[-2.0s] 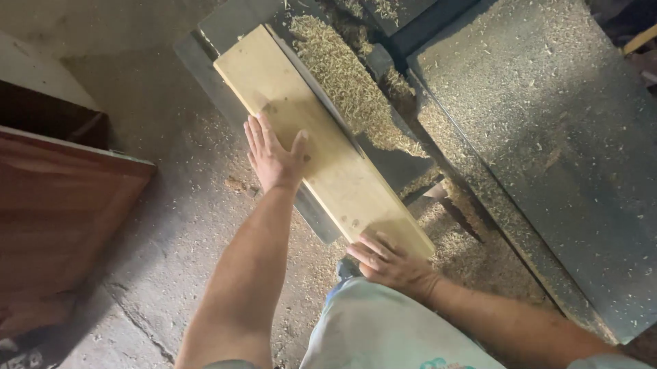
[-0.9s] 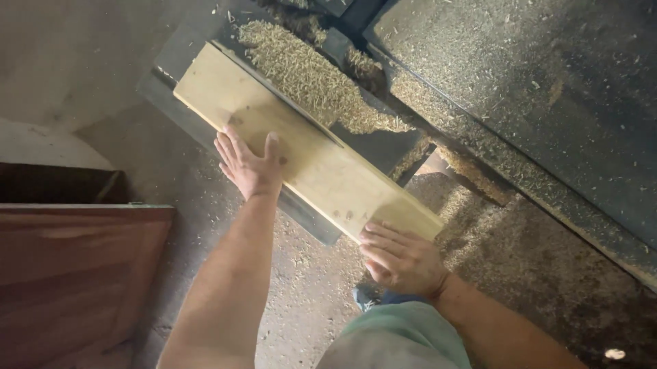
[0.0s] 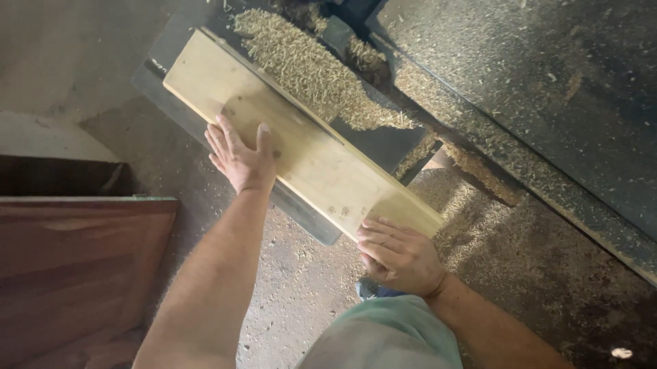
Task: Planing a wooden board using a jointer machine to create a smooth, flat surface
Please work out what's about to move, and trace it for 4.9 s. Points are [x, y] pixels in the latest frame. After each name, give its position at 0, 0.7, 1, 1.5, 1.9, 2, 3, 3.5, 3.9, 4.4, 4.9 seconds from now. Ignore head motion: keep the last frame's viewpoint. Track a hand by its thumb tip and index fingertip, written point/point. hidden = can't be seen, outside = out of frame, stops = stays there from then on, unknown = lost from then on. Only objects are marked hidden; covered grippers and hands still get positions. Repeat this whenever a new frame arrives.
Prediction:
pale wooden board: [298, 147] [289, 142] [285, 139] [278, 136] [272, 138] [271, 137] [259, 130] [252, 124] [248, 118] [242, 113] [231, 109]
left hand: [264, 128]/[220, 119] [259, 123]/[215, 113] [255, 120]/[212, 110] [251, 115]/[208, 107] [248, 110]/[205, 102] [248, 110]/[204, 102] [236, 100]/[193, 92] [231, 95]/[189, 87] [229, 93]/[185, 85] [223, 88]/[181, 81] [280, 160]/[241, 143]
right hand: [361, 253]/[356, 244] [351, 249]/[350, 241] [348, 244]/[345, 238] [342, 237]/[336, 231] [336, 230]/[331, 229] [337, 231]/[330, 229] [322, 221]/[316, 220] [313, 217]/[310, 216] [310, 214]/[306, 213] [306, 212]/[303, 209] [304, 213]/[297, 199]

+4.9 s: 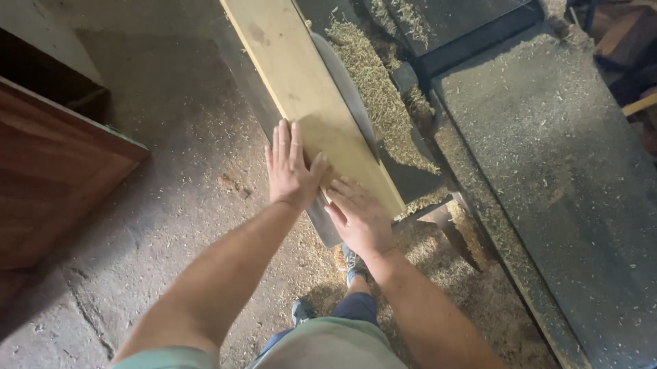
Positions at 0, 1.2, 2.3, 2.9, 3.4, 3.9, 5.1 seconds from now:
pale wooden board: [307, 90] [304, 95] [299, 85] [292, 79] [288, 80] [283, 68] [305, 73]
left hand: [324, 152]/[294, 122] [317, 136]/[290, 107] [304, 116]/[281, 88] [302, 111]/[278, 85] [294, 107]/[273, 82] [299, 107]/[275, 81] [211, 24]/[200, 35]
right hand: [326, 206]/[328, 191] [316, 187]/[316, 174] [305, 166]/[305, 157] [304, 163]/[302, 153] [300, 160]/[300, 149] [301, 159]/[297, 147] [337, 221]/[332, 208]

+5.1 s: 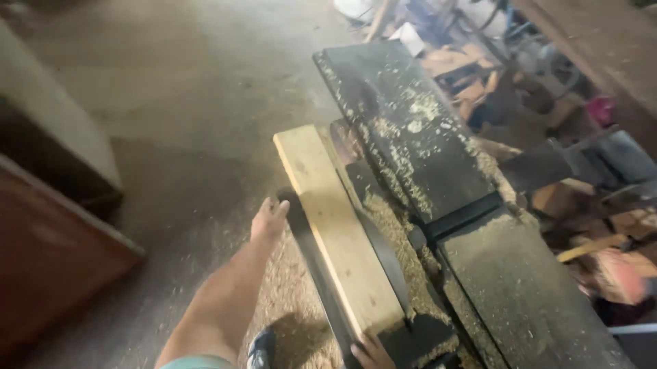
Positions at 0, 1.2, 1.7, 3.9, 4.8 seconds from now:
pale wooden board: [335, 225] [265, 222] outside outside [574, 368]
left hand: [286, 202]/[267, 201] [235, 230]/[235, 211] outside outside outside/[569, 318]
right hand: [358, 365]/[352, 350] outside outside outside outside

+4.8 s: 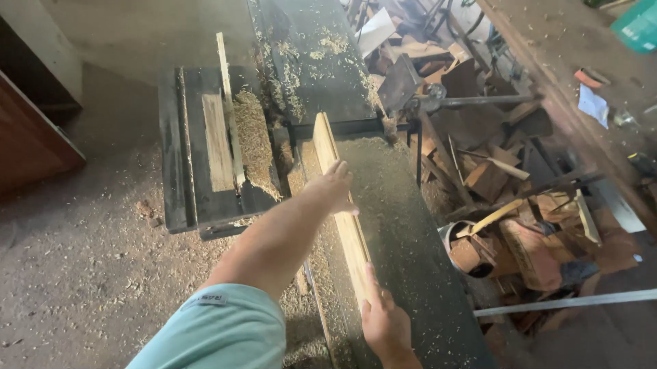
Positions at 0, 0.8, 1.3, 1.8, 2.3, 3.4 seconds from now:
pale wooden board: [346, 213] [335, 192] [339, 191] [338, 183] [334, 174] [317, 130]
left hand: [356, 216]/[351, 170] [349, 196]/[341, 159] [353, 193]/[345, 155] [348, 185]/[342, 151] [346, 177]/[335, 154] [294, 273]/[306, 258]
right hand: [366, 303]/[371, 265] [359, 279]/[363, 245] [361, 279]/[364, 240] [357, 268]/[362, 232] [351, 258]/[359, 224] [338, 194]/[342, 162]

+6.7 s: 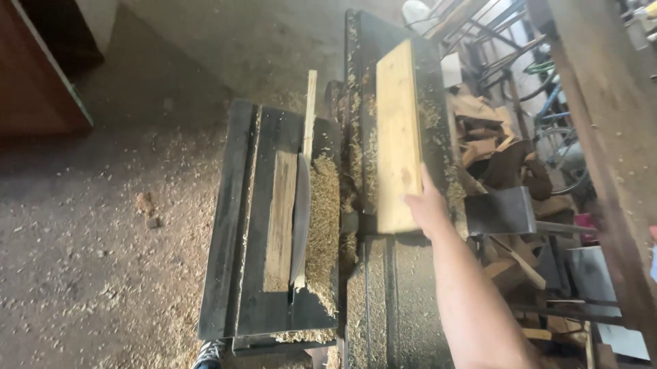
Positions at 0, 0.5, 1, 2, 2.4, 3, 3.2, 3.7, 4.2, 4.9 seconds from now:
pale wooden board: [399, 133] [456, 319] outside outside outside [423, 355] [422, 349] [420, 334] [423, 317] [413, 280]
right hand: [396, 199]/[416, 164] outside outside outside outside outside outside outside outside outside/[436, 341]

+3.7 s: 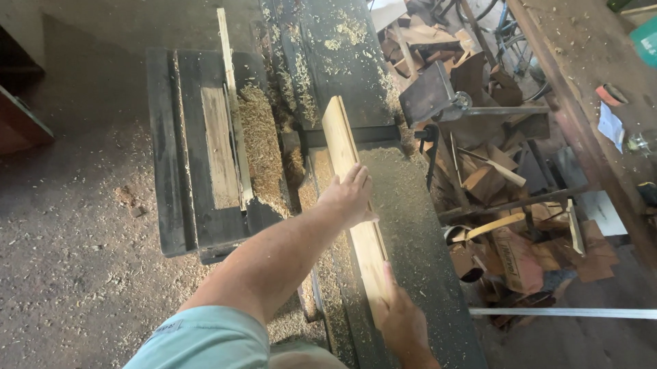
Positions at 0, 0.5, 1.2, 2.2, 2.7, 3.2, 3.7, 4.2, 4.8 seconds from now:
pale wooden board: [357, 202] [355, 186] [343, 158] [328, 122] [318, 101] [311, 81] [310, 68] [308, 55] [304, 43]
left hand: [377, 222]/[371, 175] [371, 205]/[366, 161] [291, 328]/[297, 314] [203, 244]/[201, 235] [202, 230]/[200, 222] [202, 230]/[200, 221] [202, 228]/[200, 217] stops
right hand: [379, 301]/[393, 266] [380, 282]/[384, 249] [366, 241]/[372, 205] [348, 197]/[357, 165] [338, 171]/[347, 139] [329, 150]/[335, 117] [331, 132]/[337, 96] [331, 114]/[334, 78] [326, 97]/[328, 64]

